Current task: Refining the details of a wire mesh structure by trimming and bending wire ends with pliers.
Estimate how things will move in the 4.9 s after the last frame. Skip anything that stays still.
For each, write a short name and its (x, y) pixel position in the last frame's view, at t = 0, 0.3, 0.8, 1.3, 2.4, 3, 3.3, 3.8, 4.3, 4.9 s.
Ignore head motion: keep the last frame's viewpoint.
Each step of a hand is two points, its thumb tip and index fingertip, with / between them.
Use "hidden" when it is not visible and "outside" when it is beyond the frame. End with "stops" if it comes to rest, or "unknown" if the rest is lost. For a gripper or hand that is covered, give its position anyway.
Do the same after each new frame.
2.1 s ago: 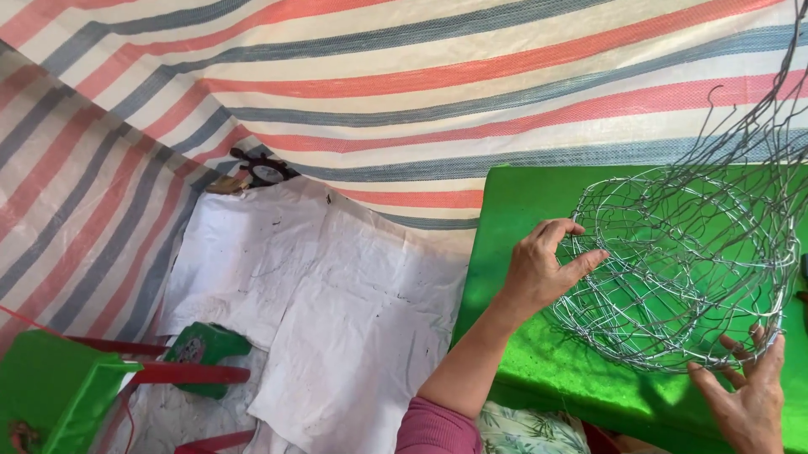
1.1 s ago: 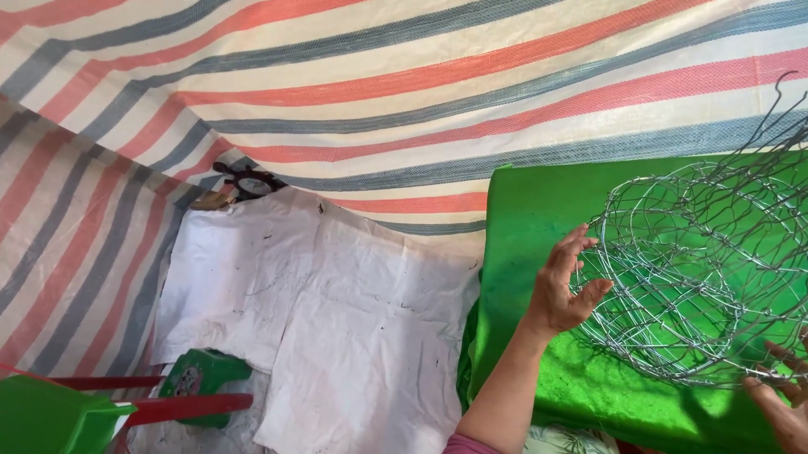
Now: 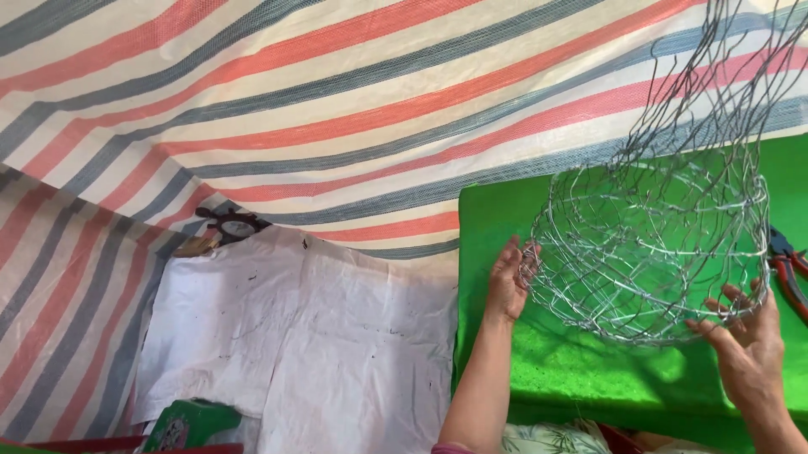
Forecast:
silver wire mesh basket frame: (656, 233) (644, 225) (645, 229) (637, 208) (645, 202) (770, 183) (794, 180) (729, 198) (724, 229) (704, 233)
left hand: (519, 252)/(518, 237) (517, 249)/(521, 244) (535, 262)/(546, 245) (535, 263)/(535, 246) (543, 261)/(537, 243) (629, 243)/(611, 226) (646, 240)/(623, 220) (618, 246)/(603, 229) (595, 258)/(605, 246) (590, 248)/(610, 241)
right hand: (704, 323)/(751, 279) (702, 312)/(763, 259) (708, 300)/(775, 251) (717, 315)/(761, 277) (618, 307)/(631, 263) (742, 281)/(779, 230) (773, 274)/outside outside outside outside

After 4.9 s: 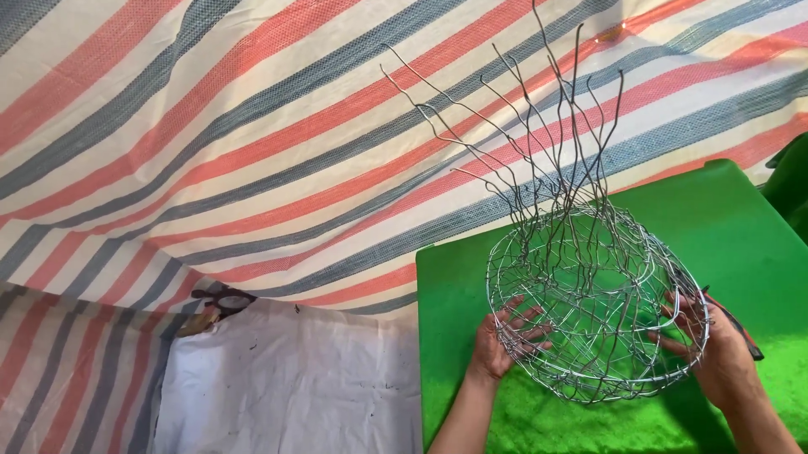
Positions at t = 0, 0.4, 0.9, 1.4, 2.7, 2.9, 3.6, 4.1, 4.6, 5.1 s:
silver wire mesh basket frame: (591, 288) (585, 283) (600, 271) (586, 261) (574, 292) (577, 292) (581, 287) (575, 290) (574, 292) (581, 288)
left hand: (504, 309)/(526, 297) (487, 296)/(514, 295) (482, 304)/(516, 292) (504, 304)/(517, 291) (497, 302)/(519, 302) (482, 291)/(491, 289) (594, 257)/(481, 176) (562, 219)/(570, 191) (589, 213)/(604, 183) (557, 124)/(573, 144)
right hand: (697, 306)/(680, 303) (705, 322)/(688, 301) (707, 311)/(687, 307) (678, 338)/(674, 316) (668, 322)/(654, 300) (668, 320)/(658, 299) (647, 325)/(645, 308) (650, 323)/(644, 305) (650, 322)/(650, 302) (676, 384)/(687, 356)

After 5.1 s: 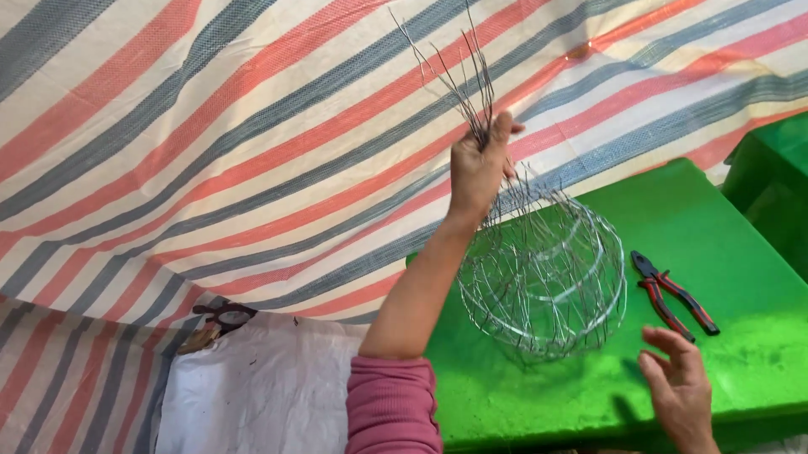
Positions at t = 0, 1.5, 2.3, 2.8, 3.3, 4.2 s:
silver wire mesh basket frame: (539, 262) (546, 281) (549, 276) (563, 280) (562, 280) (527, 262)
left hand: (506, 119)/(525, 137) (558, 191)/(539, 135) (460, 255)/(465, 234) (467, 293)/(477, 281) (469, 302)/(477, 284) (453, 301)/(481, 289)
right hand: (644, 360)/(652, 333) (605, 280)/(639, 225) (622, 309)/(650, 269) (644, 338)/(654, 310) (627, 347)/(643, 313) (558, 346)/(595, 283)

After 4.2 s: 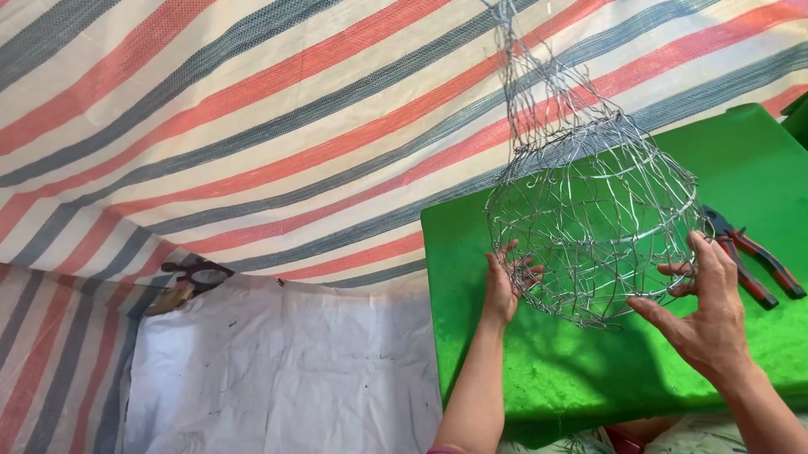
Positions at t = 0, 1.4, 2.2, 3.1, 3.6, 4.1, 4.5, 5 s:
silver wire mesh basket frame: (590, 208) (598, 203) (638, 213) (574, 194) (596, 203) (604, 203) stops
left hand: (489, 253)/(515, 241) (527, 266)/(518, 245) (567, 284)/(535, 255) (543, 278)/(538, 274) (576, 285)/(575, 282) (518, 257)/(490, 238) (548, 266)/(533, 243) (549, 267)/(535, 242)
right hand: (636, 303)/(694, 230) (641, 293)/(704, 221) (702, 283)/(739, 232) (642, 286)/(662, 247) (633, 276)/(653, 245) (656, 268)/(662, 266) (659, 266)/(679, 245) (642, 262)/(665, 239)

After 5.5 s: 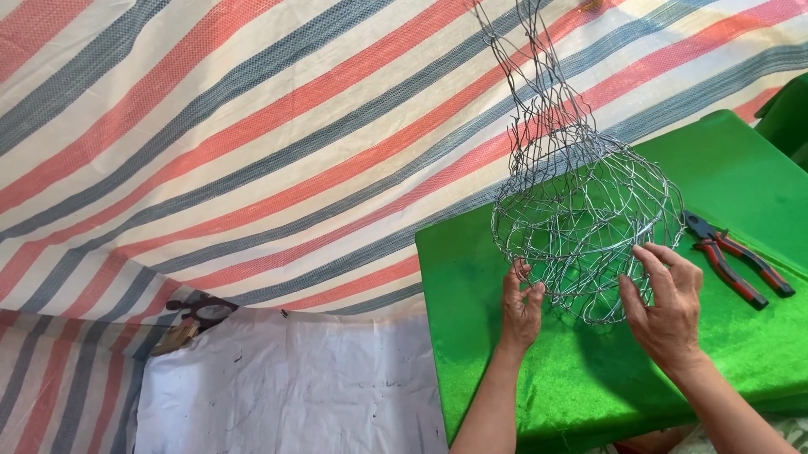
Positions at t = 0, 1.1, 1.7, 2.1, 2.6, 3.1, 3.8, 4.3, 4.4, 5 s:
silver wire mesh basket frame: (585, 214) (585, 215) (585, 215) (585, 215) (584, 216) (585, 219) (587, 212) (602, 209) (605, 211) (592, 231)
left hand: (538, 284)/(523, 259) (540, 284)/(524, 259) (540, 284)/(527, 261) (541, 284)/(528, 262) (541, 283)/(528, 261) (539, 282)/(525, 258) (552, 288)/(535, 260) (576, 304)/(567, 277) (559, 294)/(554, 281) (499, 281)/(491, 251)
right hand: (621, 276)/(638, 247) (629, 274)/(650, 239) (627, 276)/(656, 239) (632, 281)/(652, 246) (651, 258)/(660, 238) (655, 260)/(667, 236) (625, 280)/(645, 259) (627, 267)/(644, 272) (636, 265)/(654, 272) (672, 260)/(680, 271)

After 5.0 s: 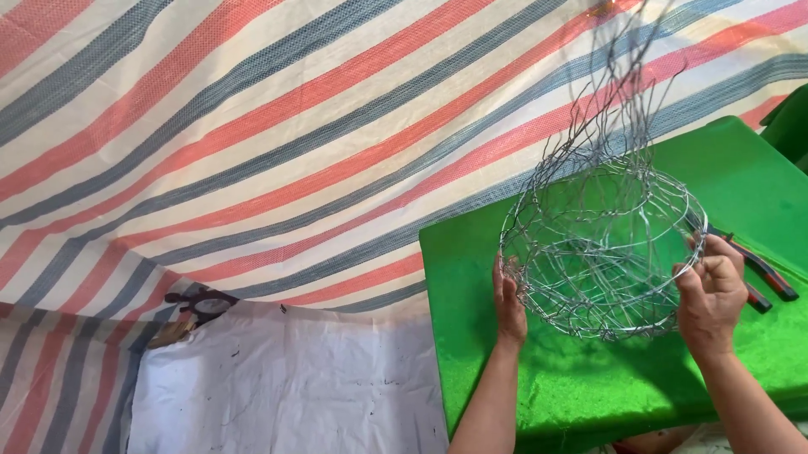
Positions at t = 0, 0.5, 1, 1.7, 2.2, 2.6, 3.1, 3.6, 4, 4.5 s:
silver wire mesh basket frame: (602, 233) (613, 235) (618, 235) (623, 234) (614, 234) (616, 233) (615, 236) (621, 241) (658, 235) (650, 254)
left hand: (507, 280)/(498, 251) (523, 289)/(523, 266) (534, 293)/(525, 265) (535, 291)/(527, 266) (531, 290)/(526, 262) (529, 289)/(525, 261) (524, 286)/(526, 263) (521, 292)/(530, 263) (523, 285)/(543, 267) (488, 273)/(510, 255)
right hand: (683, 264)/(690, 275) (717, 275)/(738, 249) (626, 314)/(662, 273) (693, 318)/(708, 305) (655, 321)/(679, 294) (661, 327)/(696, 294) (666, 325)/(709, 282) (671, 327)/(717, 272) (725, 314)/(727, 293) (757, 284)/(729, 251)

